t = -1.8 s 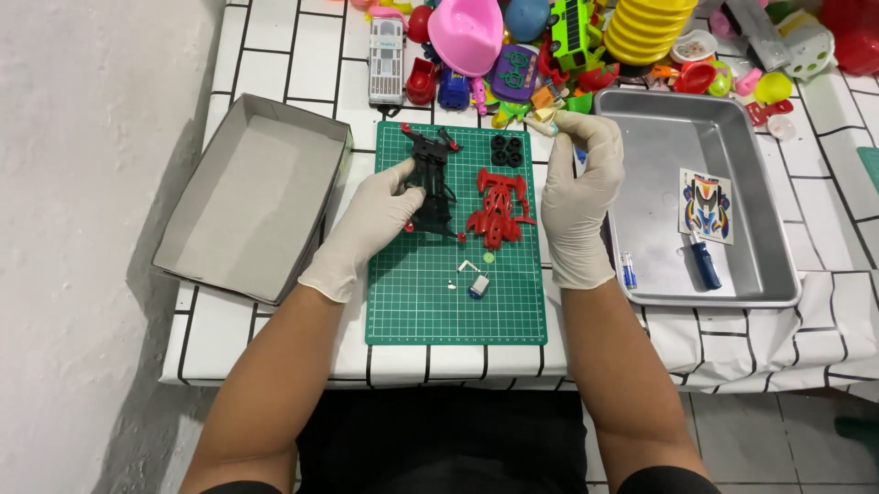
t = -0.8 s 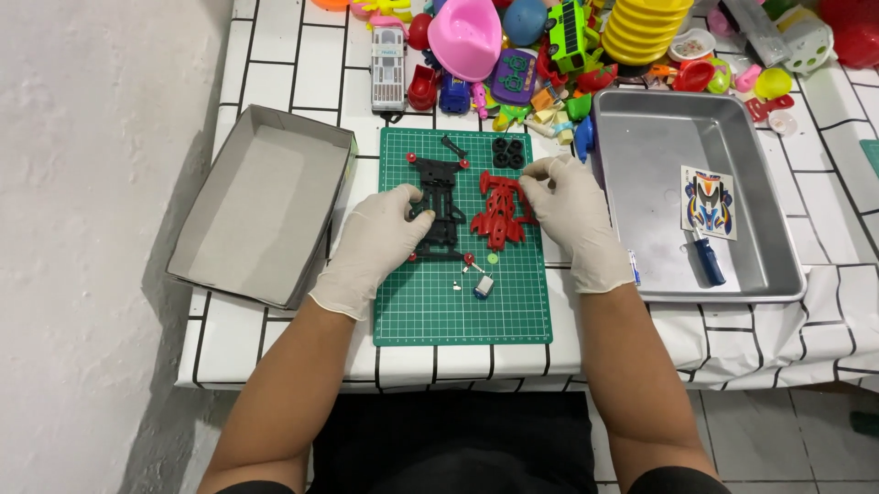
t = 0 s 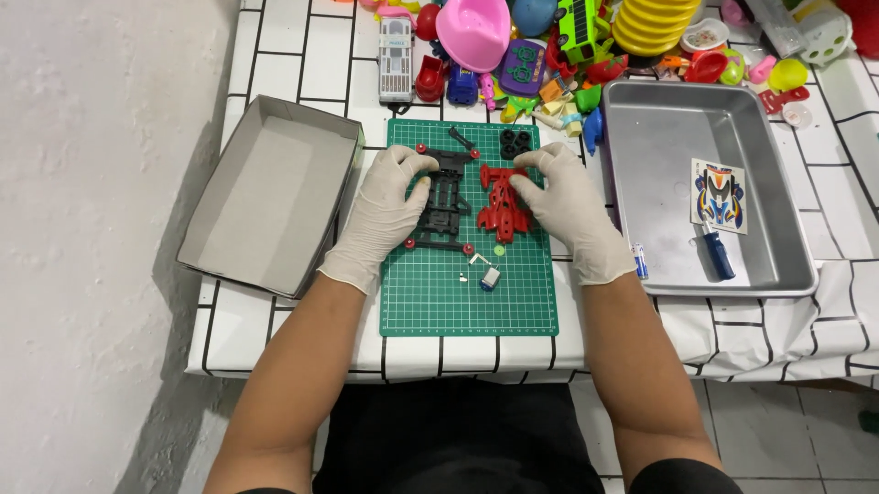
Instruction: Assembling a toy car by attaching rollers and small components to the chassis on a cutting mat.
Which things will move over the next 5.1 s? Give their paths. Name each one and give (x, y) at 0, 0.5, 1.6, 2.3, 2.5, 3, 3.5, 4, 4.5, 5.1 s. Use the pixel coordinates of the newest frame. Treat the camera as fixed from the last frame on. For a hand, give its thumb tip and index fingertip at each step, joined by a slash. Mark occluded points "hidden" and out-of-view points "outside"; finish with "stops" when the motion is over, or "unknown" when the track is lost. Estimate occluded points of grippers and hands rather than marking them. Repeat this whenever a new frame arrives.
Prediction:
L-shaped metal contact strip: (478, 258) (478, 258) (478, 258) (485, 260) (484, 259) (484, 209) (463, 189) (467, 190) (459, 191) (445, 206)
left hand: (424, 180)/(438, 167) (436, 182)/(449, 170) (447, 202)/(451, 169) (472, 266)/(472, 257) (476, 264)/(473, 255) (473, 209)/(472, 207) (448, 179)/(455, 188) (464, 192)/(464, 164) (435, 175)/(438, 140) (438, 188)/(437, 146)
right hand: (514, 181)/(512, 164) (514, 166)/(521, 166) (523, 164)/(529, 155) (532, 148)/(532, 119) (529, 152)/(532, 121) (519, 149)/(503, 144) (467, 190)/(468, 175) (467, 188)/(470, 182) (460, 189)/(458, 183) (447, 207)/(447, 201)

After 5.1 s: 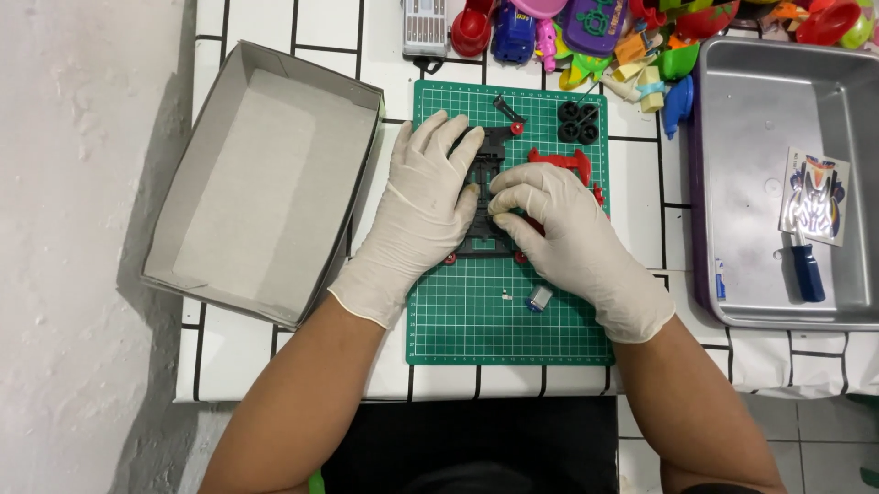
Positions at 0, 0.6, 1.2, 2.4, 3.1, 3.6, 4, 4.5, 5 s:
black toy car chassis with red rollers: (485, 192) (483, 193) (483, 194) (488, 195) (486, 201) (488, 224) (488, 224) (488, 224) (479, 197)
small metal contact clip: (507, 295) (507, 295) (507, 295) (507, 295) (520, 264) (512, 169) (510, 173) (503, 182) (481, 215)
left hand: (476, 182)/(481, 129) (475, 173)/(482, 129) (477, 176)/(483, 132) (476, 173)/(485, 126) (484, 165)/(494, 136) (513, 184)/(517, 174) (514, 180)/(513, 181) (508, 176)/(503, 177) (476, 168)/(481, 123)
right hand: (494, 216)/(495, 210) (494, 216)/(492, 211) (497, 217)/(492, 216) (517, 285)/(517, 274) (518, 273)/(526, 265) (511, 175)/(512, 168) (506, 179)/(504, 172) (501, 185)/(505, 180) (489, 221)/(489, 215)

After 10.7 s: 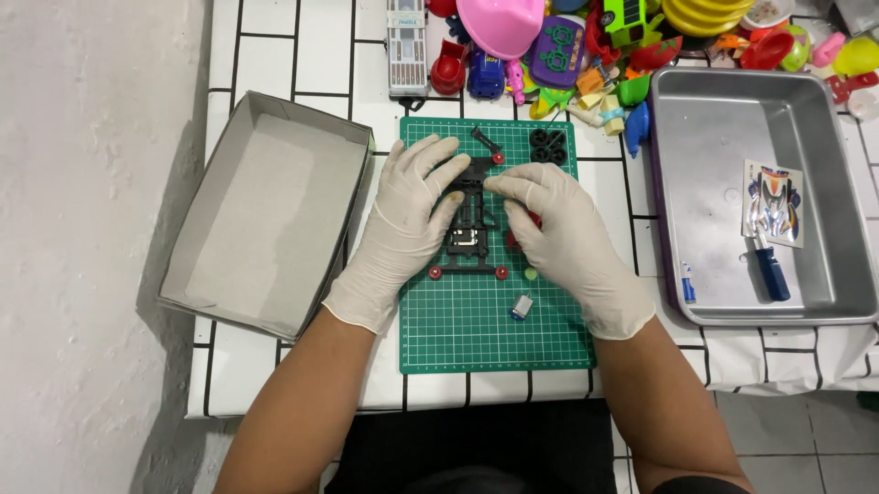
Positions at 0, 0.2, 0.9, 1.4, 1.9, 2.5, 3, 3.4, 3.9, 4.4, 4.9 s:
black toy car chassis with red rollers: (468, 215) (531, 221) (531, 221) (531, 221) (531, 221) (531, 221) (531, 221) (505, 242) (479, 245) (460, 282) (447, 304)
black wheel on metal axle: (538, 155) (538, 155) (538, 155) (538, 155) (538, 155) (538, 155) (538, 155) (541, 155) (616, 200) (608, 287) (595, 309)
left hand: (467, 191)/(470, 156) (488, 210)/(490, 169) (504, 232)/(506, 202) (554, 254)/(554, 228) (450, 314)/(430, 257) (443, 298)/(431, 252) (495, 285)/(493, 257) (450, 205)/(492, 190) (435, 227)/(472, 203) (417, 272)/(440, 233) (422, 310)/(418, 271)
right hand: (510, 201)/(492, 190) (507, 199)/(485, 189) (517, 262)/(474, 250) (534, 308)/(502, 283) (587, 316)/(594, 248) (561, 300)/(571, 257) (586, 215)/(594, 191) (548, 134)/(548, 132) (658, 169)/(627, 168) (602, 305)/(596, 253) (588, 330)/(579, 274)

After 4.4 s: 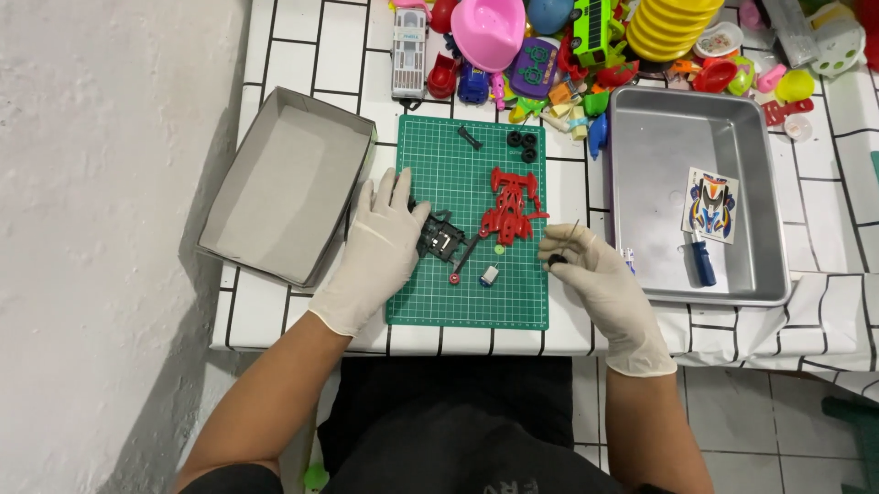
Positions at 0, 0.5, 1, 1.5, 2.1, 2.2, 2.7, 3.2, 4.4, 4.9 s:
black toy car chassis with red rollers: (429, 233) (421, 254) (425, 253) (425, 255) (422, 252) (422, 252) (424, 255) (424, 254) (426, 256) (430, 260)
black wheel on metal axle: (558, 259) (546, 277) (486, 302) (472, 298) (471, 295) (470, 295) (458, 283) stops
small light green gear: (499, 248) (499, 248) (499, 248) (499, 248) (499, 248) (499, 248) (499, 248) (499, 248) (445, 245) (441, 232)
left hand: (405, 240)/(425, 209) (407, 271)/(406, 239) (421, 273)/(415, 229) (424, 274)/(416, 230) (420, 274)/(414, 231) (421, 274)/(414, 232) (419, 273)/(415, 230) (416, 276)/(415, 230) (445, 243)/(442, 243) (433, 235)/(432, 234)
right hand: (549, 271)/(548, 230) (537, 291)/(534, 247) (479, 316)/(481, 293) (465, 306)/(468, 293) (463, 300)/(468, 287) (463, 301)/(468, 285) (460, 289)/(459, 278) (508, 276)/(500, 258) (481, 266)/(478, 241) (458, 287)/(459, 277)

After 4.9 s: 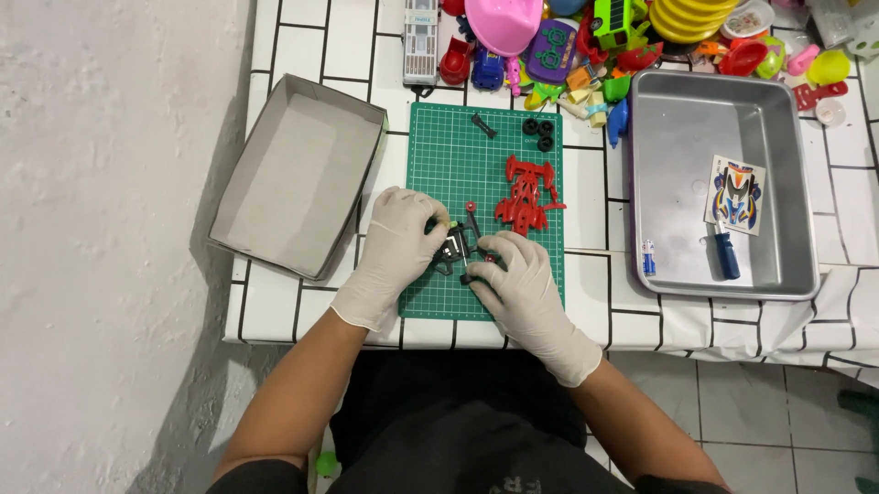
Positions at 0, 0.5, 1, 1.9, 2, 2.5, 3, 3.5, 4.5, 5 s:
black toy car chassis with red rollers: (442, 252) (442, 253) (442, 254) (440, 255) (440, 255) (439, 255) (440, 257) (444, 254) (448, 222) (461, 191)
black wheel on metal axle: (467, 277) (468, 276) (469, 275) (474, 266) (474, 266) (475, 266) (476, 265) (479, 260) (498, 206) (499, 158)
small light green gear: (453, 224) (452, 226) (453, 226) (451, 224) (451, 225) (452, 225) (452, 224) (446, 222) (447, 180) (445, 157)
left hand: (446, 227)/(444, 226) (445, 227)/(444, 226) (445, 229)/(445, 230) (447, 226)/(443, 230) (446, 228)/(444, 230) (446, 228)/(443, 230) (445, 228)/(447, 228) (446, 235)/(448, 220) (450, 187)/(447, 167) (449, 164)/(441, 142)
right hand: (471, 281)/(472, 271) (474, 277)/(473, 268) (473, 274)/(474, 267) (480, 272)/(472, 263) (479, 271)/(473, 263) (480, 270)/(472, 262) (480, 267)/(475, 258) (478, 272)/(478, 252) (494, 214)/(500, 186) (497, 165)/(501, 139)

